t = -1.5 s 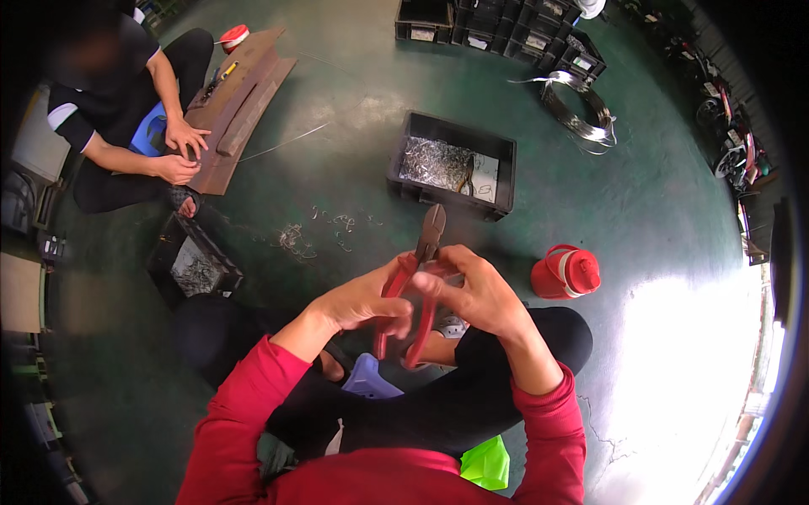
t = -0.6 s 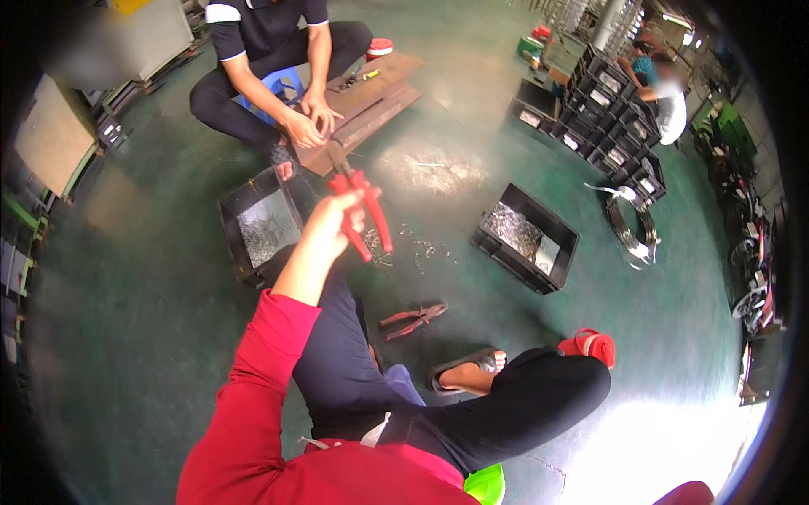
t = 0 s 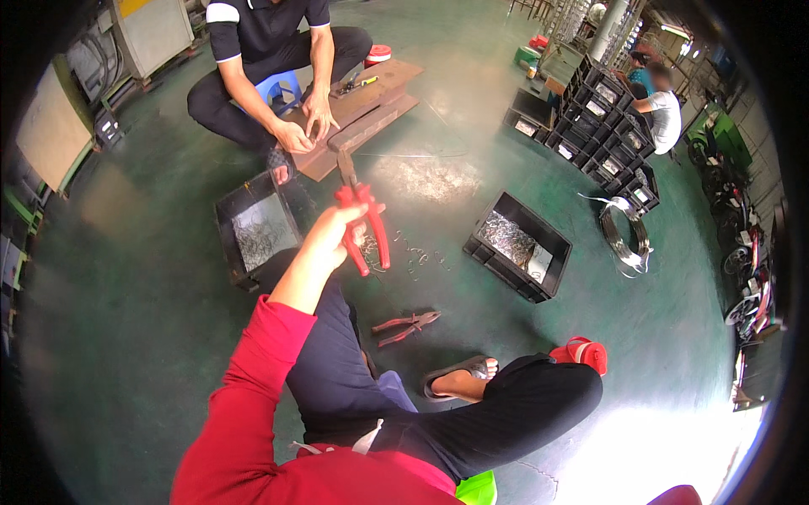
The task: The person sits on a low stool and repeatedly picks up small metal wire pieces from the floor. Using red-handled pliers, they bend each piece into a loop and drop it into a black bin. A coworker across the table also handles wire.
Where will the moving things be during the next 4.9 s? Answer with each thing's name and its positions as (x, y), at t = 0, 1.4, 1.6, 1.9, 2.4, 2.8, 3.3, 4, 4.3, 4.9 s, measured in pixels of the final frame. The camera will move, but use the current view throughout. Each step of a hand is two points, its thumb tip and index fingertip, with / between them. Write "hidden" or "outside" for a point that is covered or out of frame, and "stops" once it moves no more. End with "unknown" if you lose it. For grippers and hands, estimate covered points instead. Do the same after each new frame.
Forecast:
red-handled cutting pliers: (355, 201) (373, 217) (419, 248) (537, 289) (559, 281) (543, 291) (534, 289) (528, 281) (511, 285) (480, 321)
small bent wire hook: hidden hidden hidden hidden hidden (438, 266) (487, 244) (490, 287) (479, 295) (454, 266)
left hand: (363, 200)/(370, 194) (382, 214)/(389, 215) (424, 241)/(433, 245) (527, 293)/(534, 267) (430, 269)/(431, 263) (433, 263)/(431, 260) (485, 240)/(489, 238) (477, 291)/(487, 281) (470, 293)/(472, 296) (448, 267)/(459, 265)

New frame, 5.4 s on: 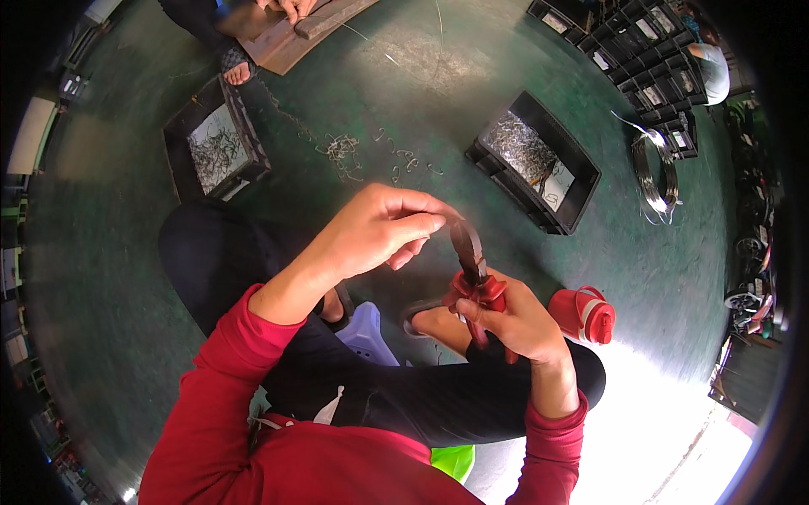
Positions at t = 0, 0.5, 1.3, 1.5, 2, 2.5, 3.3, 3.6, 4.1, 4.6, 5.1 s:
red-handled cutting pliers: (478, 288) (493, 283) (494, 276) (495, 274) (456, 294) (482, 276) (487, 277) (489, 277) (497, 272) (484, 284) (494, 276)
small bent wire hook: (450, 220) (451, 228) (452, 233) (455, 230) (438, 178) (449, 193) (456, 207) (455, 210) (446, 223) stops
left hand: (439, 220)/(459, 223) (436, 233)/(443, 242) (434, 244)/(444, 252) (436, 241)/(447, 252) (431, 178)/(455, 173) (420, 166)/(452, 178) (438, 216)/(449, 201) (439, 217)/(455, 202) (435, 225)/(464, 222) (442, 230)/(470, 227) (441, 233)/(467, 222)
right hand: (460, 304)/(457, 294) (472, 290)/(482, 280) (488, 272)/(493, 259) (487, 270)/(492, 255) (441, 312)/(420, 301) (459, 289)/(465, 281) (467, 289)/(476, 276) (470, 288)/(480, 275) (497, 280)/(504, 257) (462, 298)/(466, 280) (476, 289)/(486, 273)

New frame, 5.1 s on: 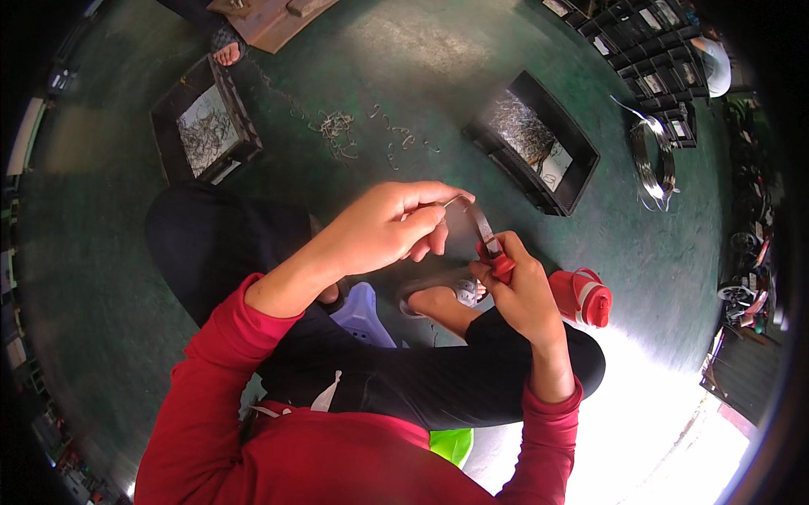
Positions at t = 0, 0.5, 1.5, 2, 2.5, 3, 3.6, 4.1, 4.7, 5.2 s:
red-handled cutting pliers: (496, 256) (500, 291) (505, 302) (567, 203) (410, 151) (472, 153) (556, 211) (546, 165) (493, 173) (496, 184)
small bent wire hook: hidden hidden (471, 130) (440, 45) hidden outside (462, 64) (475, 185) (437, 231) (445, 244)
left hand: (444, 211)/(469, 201) (524, 138)/(517, 138) (467, 126)/(465, 130) (440, 57)/(438, 48) outside outside (445, 65)/(450, 62) (465, 185)/(465, 185) (421, 231)/(421, 230) (431, 241)/(434, 240)
right hand: (477, 269)/(486, 253) (510, 304)/(514, 288) (506, 301)/(514, 291) (551, 208)/(538, 182) (453, 106)/(441, 125) (473, 128)/(463, 131) (540, 205)/(536, 196) (514, 168)/(518, 164) (456, 188)/(466, 174) (469, 198)/(473, 184)

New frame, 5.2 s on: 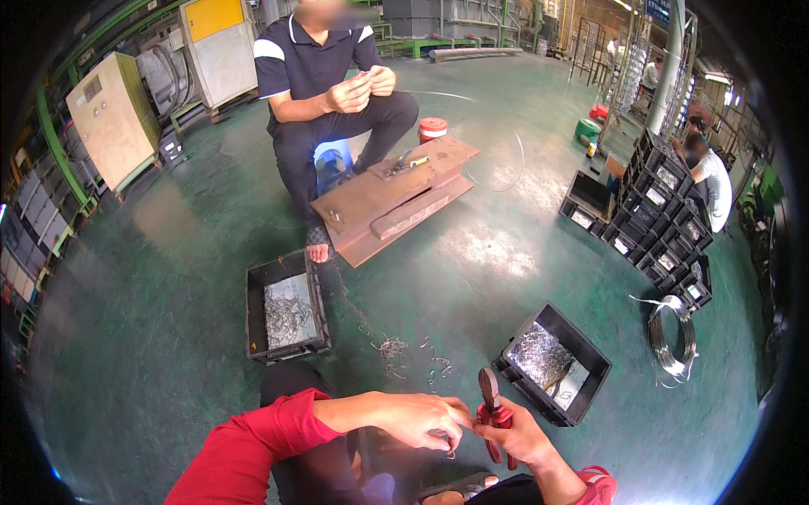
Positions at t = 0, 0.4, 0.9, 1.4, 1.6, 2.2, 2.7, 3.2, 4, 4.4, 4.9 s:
right hand: (472, 425)/(479, 415) (474, 429)/(480, 416) (473, 429)/(477, 416) (473, 426)/(479, 417) (471, 427)/(477, 417) (473, 434)/(477, 420) (468, 437)/(475, 422) (482, 438)/(476, 420) (481, 441)/(476, 425) stops

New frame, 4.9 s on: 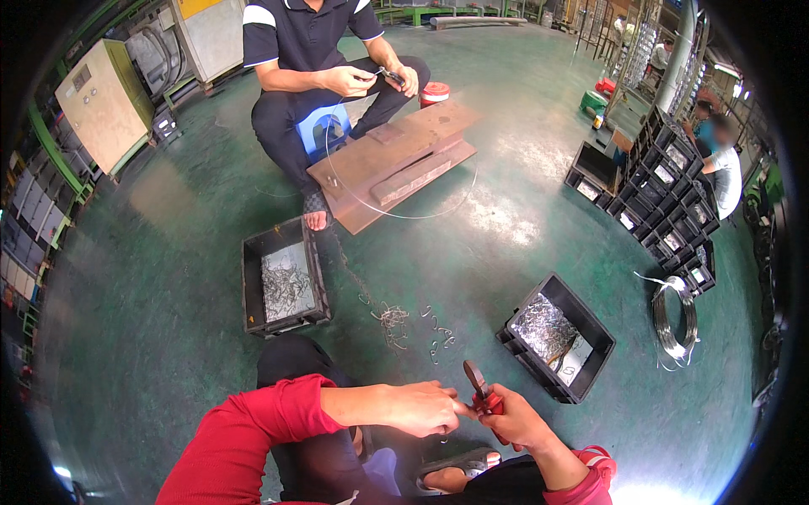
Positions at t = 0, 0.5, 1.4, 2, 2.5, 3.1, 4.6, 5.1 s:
left hand: (438, 430)/(433, 429) (437, 433)/(433, 429) (436, 431)/(432, 429) (443, 427)/(458, 422) (445, 414)/(466, 409) (440, 416)/(457, 411) (438, 417)/(464, 412) (436, 417)/(469, 412)

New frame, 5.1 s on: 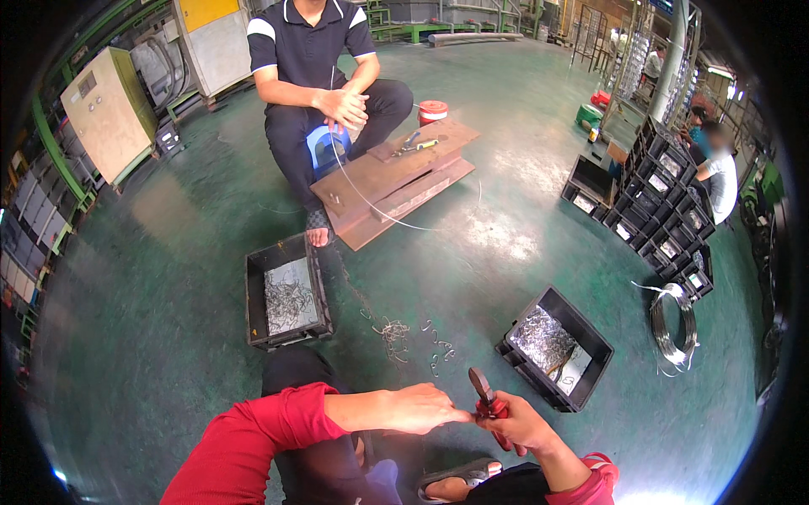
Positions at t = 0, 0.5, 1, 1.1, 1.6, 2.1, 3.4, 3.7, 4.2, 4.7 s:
red-handled cutting pliers: (492, 408) (491, 408) (492, 408) (492, 408) (490, 408) (489, 410) (506, 390) (498, 392) stops
small bent wire hook: hidden hidden hidden hidden hidden hidden (467, 332) (475, 345) stops
left hand: (438, 424)/(469, 420) (436, 423)/(470, 418) (434, 423)/(472, 418) (434, 423)/(473, 418) (436, 424)/(472, 420) (436, 428)/(467, 423) (456, 341)/(470, 332) (465, 345)/(481, 344) stops
right hand: (478, 423)/(481, 413) (475, 423)/(480, 412) (481, 425)/(480, 411) (482, 426)/(480, 412) (481, 427)/(479, 413) (482, 427)/(479, 413) (490, 404)/(491, 390) (484, 406)/(483, 396) stops

